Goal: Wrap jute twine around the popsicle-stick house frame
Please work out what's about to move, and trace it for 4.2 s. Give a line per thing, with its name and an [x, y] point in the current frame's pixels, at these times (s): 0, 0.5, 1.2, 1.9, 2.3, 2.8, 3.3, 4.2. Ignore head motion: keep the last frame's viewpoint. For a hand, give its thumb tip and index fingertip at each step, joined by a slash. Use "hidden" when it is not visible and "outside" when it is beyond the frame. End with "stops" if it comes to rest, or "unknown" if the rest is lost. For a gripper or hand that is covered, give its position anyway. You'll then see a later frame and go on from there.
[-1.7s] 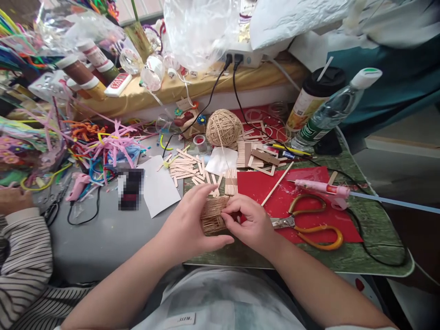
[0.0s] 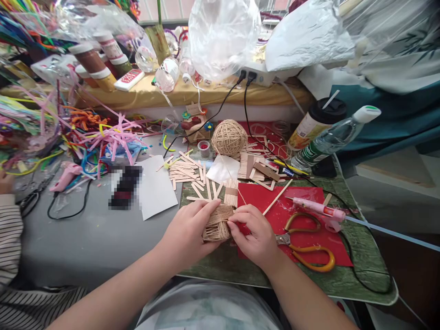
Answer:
jute twine strand: [242, 197] [240, 198] [235, 197] [244, 196] [243, 196] [243, 198] [255, 194] [250, 193]
left hand: [218, 236]/[221, 203] [211, 236]/[209, 202] [219, 252]/[211, 204] [216, 236]/[213, 206] [216, 241]/[208, 208] [230, 256]/[216, 206] [220, 239]/[224, 205] [225, 237]/[227, 205]

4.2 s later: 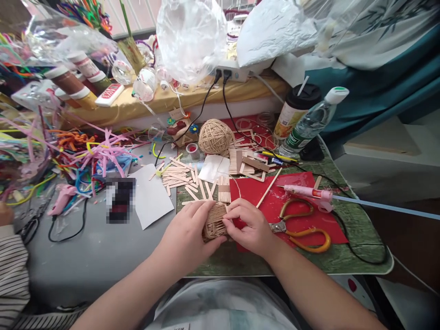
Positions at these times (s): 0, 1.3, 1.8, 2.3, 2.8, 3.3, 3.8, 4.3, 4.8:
twine-wrapped popsicle-stick house frame: [215, 222] [212, 218] [214, 223] [214, 221] [210, 222] [215, 221] [206, 223] stops
jute twine strand: [238, 189] [239, 188] [237, 189] [241, 187] [238, 188] [238, 189] [235, 192] [228, 197] [227, 199]
left hand: [220, 234]/[217, 203] [220, 234]/[208, 198] [223, 245]/[213, 206] [219, 233]/[215, 199] [215, 237]/[207, 202] [227, 242]/[213, 201] [214, 237]/[206, 207] [201, 231]/[198, 212] [207, 232]/[206, 211]

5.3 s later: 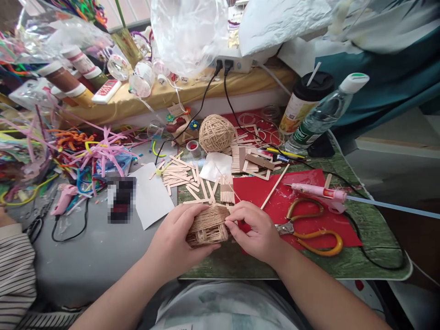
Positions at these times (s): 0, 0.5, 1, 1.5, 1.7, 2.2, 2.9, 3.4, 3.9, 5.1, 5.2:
twine-wrapped popsicle-stick house frame: [208, 225] [216, 225] [216, 224] [208, 227] [208, 228] [209, 226] [217, 221] [221, 219] [209, 223] [216, 222] [216, 221]
left hand: [214, 239]/[209, 209] [224, 247]/[207, 213] [231, 243]/[217, 205] [216, 247]/[201, 210] [213, 244]/[206, 207] [215, 240]/[209, 210] [218, 245]/[207, 206] [233, 239]/[221, 201] [213, 235]/[209, 206] [220, 241]/[209, 206] [222, 242]/[212, 204]

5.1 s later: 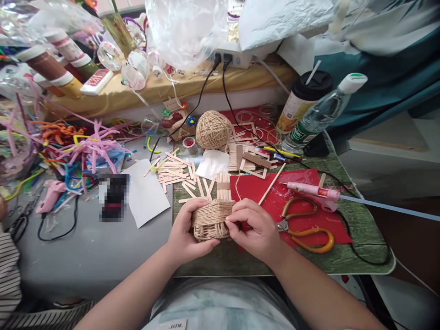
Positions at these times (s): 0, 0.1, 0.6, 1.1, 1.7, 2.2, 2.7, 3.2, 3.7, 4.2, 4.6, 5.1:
jute twine strand: [237, 188] [237, 188] [236, 188] [229, 191] [239, 185] [243, 188] [238, 187] stops
left hand: [216, 239]/[205, 204] [218, 241]/[208, 202] [219, 236]/[208, 200] [208, 237]/[202, 202] [215, 232]/[197, 198] [215, 234]/[198, 200] [213, 231]/[200, 201] [224, 229]/[207, 194] [215, 238]/[197, 203] [221, 233]/[218, 199] [214, 232]/[210, 201] [216, 237]/[207, 205]
right hand: [230, 220]/[228, 222] [229, 221]/[226, 224] [229, 220]/[226, 222] [220, 223]/[217, 227] [231, 215]/[229, 217] stops

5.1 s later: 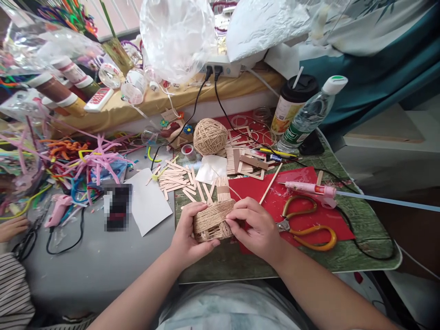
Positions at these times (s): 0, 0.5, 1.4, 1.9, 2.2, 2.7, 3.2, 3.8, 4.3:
twine-wrapped popsicle-stick house frame: [213, 221] [213, 223] [211, 226] [206, 229] [202, 227] [212, 222] [221, 224] [207, 226] [213, 223]
left hand: [217, 240]/[206, 209] [225, 236]/[211, 204] [221, 242]/[211, 206] [217, 243]/[204, 214] [210, 241]/[197, 211] [212, 249]/[197, 211] [232, 242]/[222, 200] [213, 238]/[206, 207] [216, 232]/[214, 202]
right hand: [230, 221]/[226, 220] [231, 221]/[228, 221] [223, 227]/[219, 227] [225, 224]/[224, 227] [225, 221]/[223, 226] [232, 216]/[232, 218] [230, 218]/[229, 221] [223, 221]/[221, 224] [227, 218]/[224, 220]

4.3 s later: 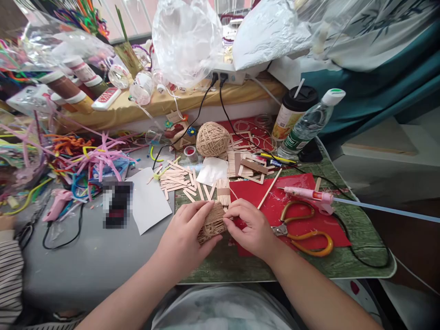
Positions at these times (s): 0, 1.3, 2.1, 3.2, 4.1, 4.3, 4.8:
left hand: [215, 233]/[214, 203] [223, 234]/[213, 200] [210, 224]/[213, 202] [209, 221]/[215, 200] [209, 225]/[216, 207] [213, 222]/[216, 201] [228, 235]/[220, 207]

